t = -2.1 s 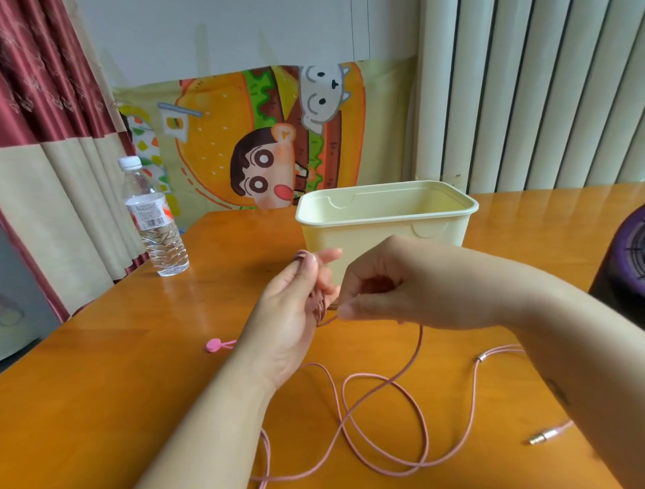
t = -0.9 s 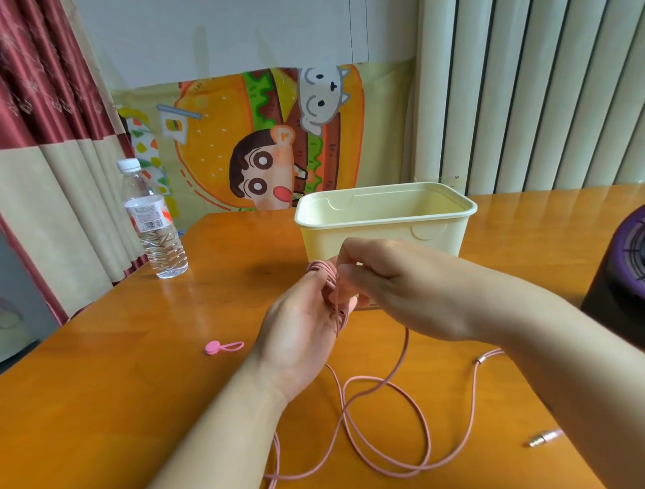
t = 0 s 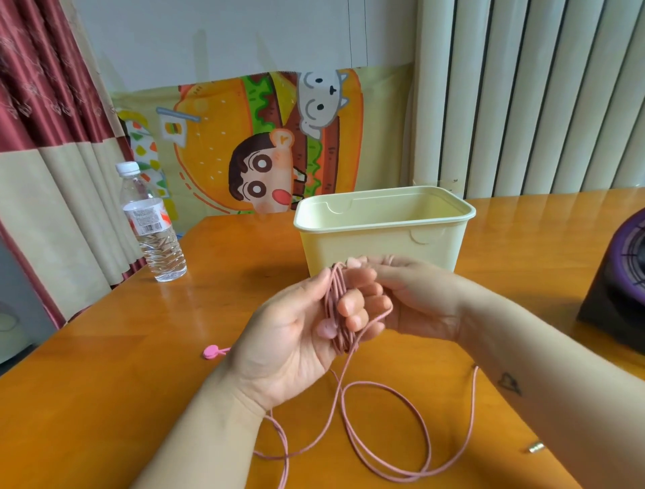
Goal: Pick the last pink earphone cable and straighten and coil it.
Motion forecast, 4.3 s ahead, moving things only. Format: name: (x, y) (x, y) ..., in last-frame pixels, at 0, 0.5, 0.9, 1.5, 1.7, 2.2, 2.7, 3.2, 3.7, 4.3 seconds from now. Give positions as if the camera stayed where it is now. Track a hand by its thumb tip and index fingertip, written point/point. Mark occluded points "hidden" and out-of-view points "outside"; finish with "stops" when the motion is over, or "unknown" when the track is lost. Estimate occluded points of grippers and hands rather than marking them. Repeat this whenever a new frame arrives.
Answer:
pink earphone cable: (340, 311) (336, 323) (285, 281) (347, 325) (334, 321) (295, 286) (324, 328) (246, 287) (232, 283) (300, 288)
left hand: (340, 266)/(385, 271) (342, 271)/(376, 284) (263, 244)/(295, 234) (348, 288)/(386, 321) (337, 291)/(367, 327) (268, 246)/(283, 242) (335, 291)/(357, 320) (220, 264)/(240, 243) (212, 254)/(230, 239) (314, 286)/(321, 316)
right hand: (345, 267)/(346, 283) (331, 258)/(342, 281) (305, 319)/(301, 342) (331, 254)/(349, 283) (327, 268)/(348, 294) (311, 326)/(311, 345) (353, 261)/(336, 269) (342, 326)/(338, 337) (387, 212)/(377, 230) (407, 199)/(414, 223)

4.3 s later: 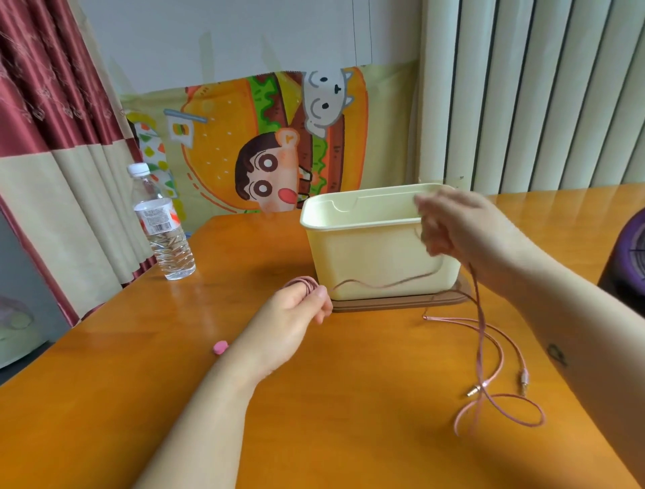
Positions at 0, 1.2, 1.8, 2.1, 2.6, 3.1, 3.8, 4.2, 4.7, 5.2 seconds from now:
pink earphone cable: (306, 285) (249, 277) (304, 302) (305, 269) (345, 311) (292, 281) (306, 283) (335, 323) (282, 289) (237, 272)
left hand: (320, 283)/(327, 312) (232, 241)/(236, 241) (292, 248)/(307, 258) (306, 249)/(322, 267) (339, 258)/(387, 268) (275, 241)/(308, 245) (275, 239)/(302, 237) (339, 278)/(367, 313) (257, 238)/(262, 257) (195, 239)/(190, 258)
right hand: (412, 197)/(419, 221) (399, 290)/(397, 293) (346, 225)/(336, 233) (302, 295)/(315, 306) (341, 253)/(345, 297) (317, 312)/(326, 322) (330, 311)/(335, 336) (347, 294)/(347, 306) (365, 279)/(354, 287) (412, 310)/(400, 311)

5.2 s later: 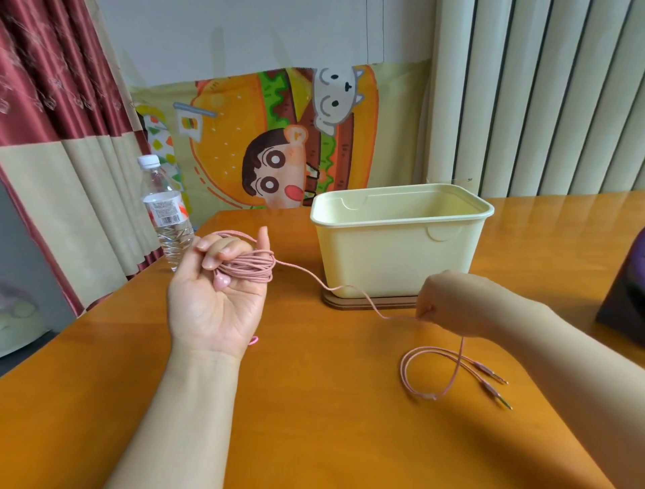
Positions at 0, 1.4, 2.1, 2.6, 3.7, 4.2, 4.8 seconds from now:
pink earphone cable: (248, 266) (309, 275) (331, 283) (326, 271) (315, 303) (293, 255) (277, 271)
left hand: (208, 231)/(204, 250) (279, 232)/(302, 227) (347, 272)/(348, 312) (349, 269)/(333, 305) (314, 247)/(321, 265) (310, 246)/(317, 277) (257, 230)/(274, 220)
right hand: (421, 309)/(409, 310) (354, 322)/(330, 334) (363, 253)/(348, 281) (351, 257)/(346, 266) (344, 298)/(327, 271) (357, 250)/(334, 237) (345, 299)/(348, 337)

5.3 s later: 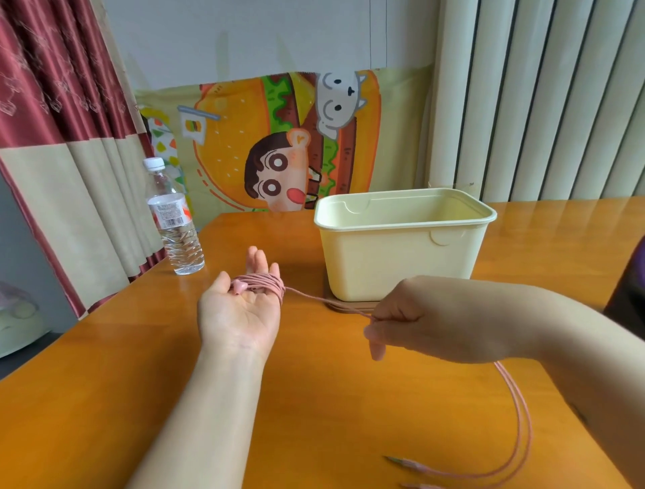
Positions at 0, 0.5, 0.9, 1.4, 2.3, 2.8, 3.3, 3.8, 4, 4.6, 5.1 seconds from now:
pink earphone cable: (260, 283) (300, 287) (319, 300) (356, 329) (348, 321) (307, 275) (351, 312) (365, 323) (360, 322) (357, 315) (360, 298)
left hand: (229, 269)/(249, 259) (283, 244)/(306, 230) (316, 252)/(342, 250) (372, 294)/(380, 317) (353, 264)/(390, 293) (283, 235)/(321, 231) (358, 265)/(373, 315) (354, 268)/(349, 299) (352, 265)/(353, 296) (390, 298)/(369, 318) (356, 279)/(360, 284)
right hand: (357, 326)/(367, 361) (412, 307)/(413, 317) (366, 267)/(347, 252) (386, 245)/(393, 285) (357, 261)/(375, 288) (331, 313)/(333, 339) (353, 266)/(373, 287) (356, 273)/(340, 302) (355, 280)/(335, 306) (356, 294)/(373, 310) (366, 277)/(378, 299)

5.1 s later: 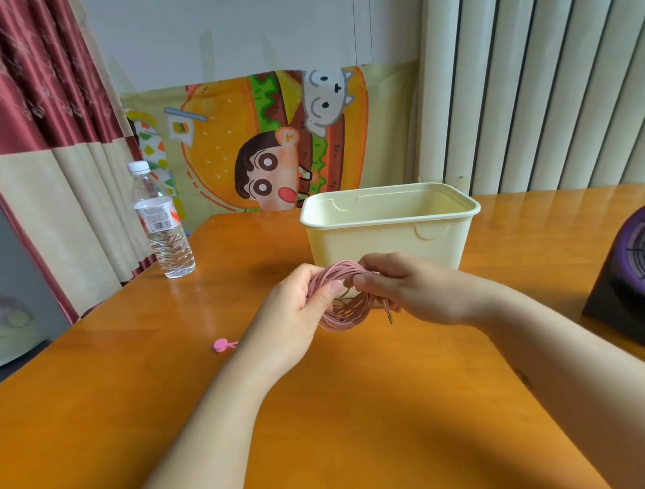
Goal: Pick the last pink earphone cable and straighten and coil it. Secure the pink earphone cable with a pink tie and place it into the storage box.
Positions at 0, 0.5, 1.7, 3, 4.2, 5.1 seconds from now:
pink earphone cable: (345, 295) (343, 305) (357, 287) (361, 347) (177, 305) (243, 270)
pink magnetic cable tie: (224, 345) (224, 345) (224, 345) (224, 345) (224, 345) (265, 291)
left hand: (340, 277)/(345, 282) (330, 274)/(333, 294) (373, 285)/(388, 279) (375, 343)/(377, 342) (181, 307)/(190, 315) (252, 271)/(263, 279)
right hand: (349, 275)/(363, 296) (335, 280)/(339, 304) (357, 270)/(355, 285) (361, 350)/(335, 332) (219, 301)/(232, 296) (256, 293)/(260, 296)

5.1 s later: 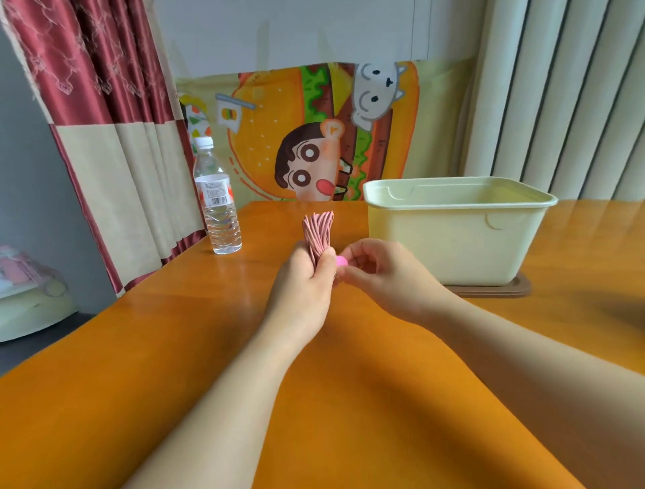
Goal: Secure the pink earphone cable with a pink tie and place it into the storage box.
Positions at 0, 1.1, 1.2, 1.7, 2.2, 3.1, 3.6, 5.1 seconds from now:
pink earphone cable: (319, 240) (389, 233) (389, 237) (442, 294) (428, 287) (421, 255) (406, 232) (465, 314)
pink magnetic cable tie: (341, 262) (462, 240) (472, 244) (461, 285) (442, 295) (433, 264) (420, 237) (454, 306)
left hand: (329, 241)/(336, 252) (403, 234)/(411, 250) (400, 242)/(411, 257) (456, 295)/(468, 307) (444, 288)/(452, 314) (430, 252)/(427, 239) (411, 240)/(407, 222) (454, 315)/(443, 309)
right hand: (331, 264)/(332, 268) (445, 209)/(440, 228) (445, 211)/(444, 229) (419, 259)/(423, 257) (412, 269)/(418, 274) (425, 232)/(421, 230) (439, 259)/(425, 259) (443, 272)/(434, 278)

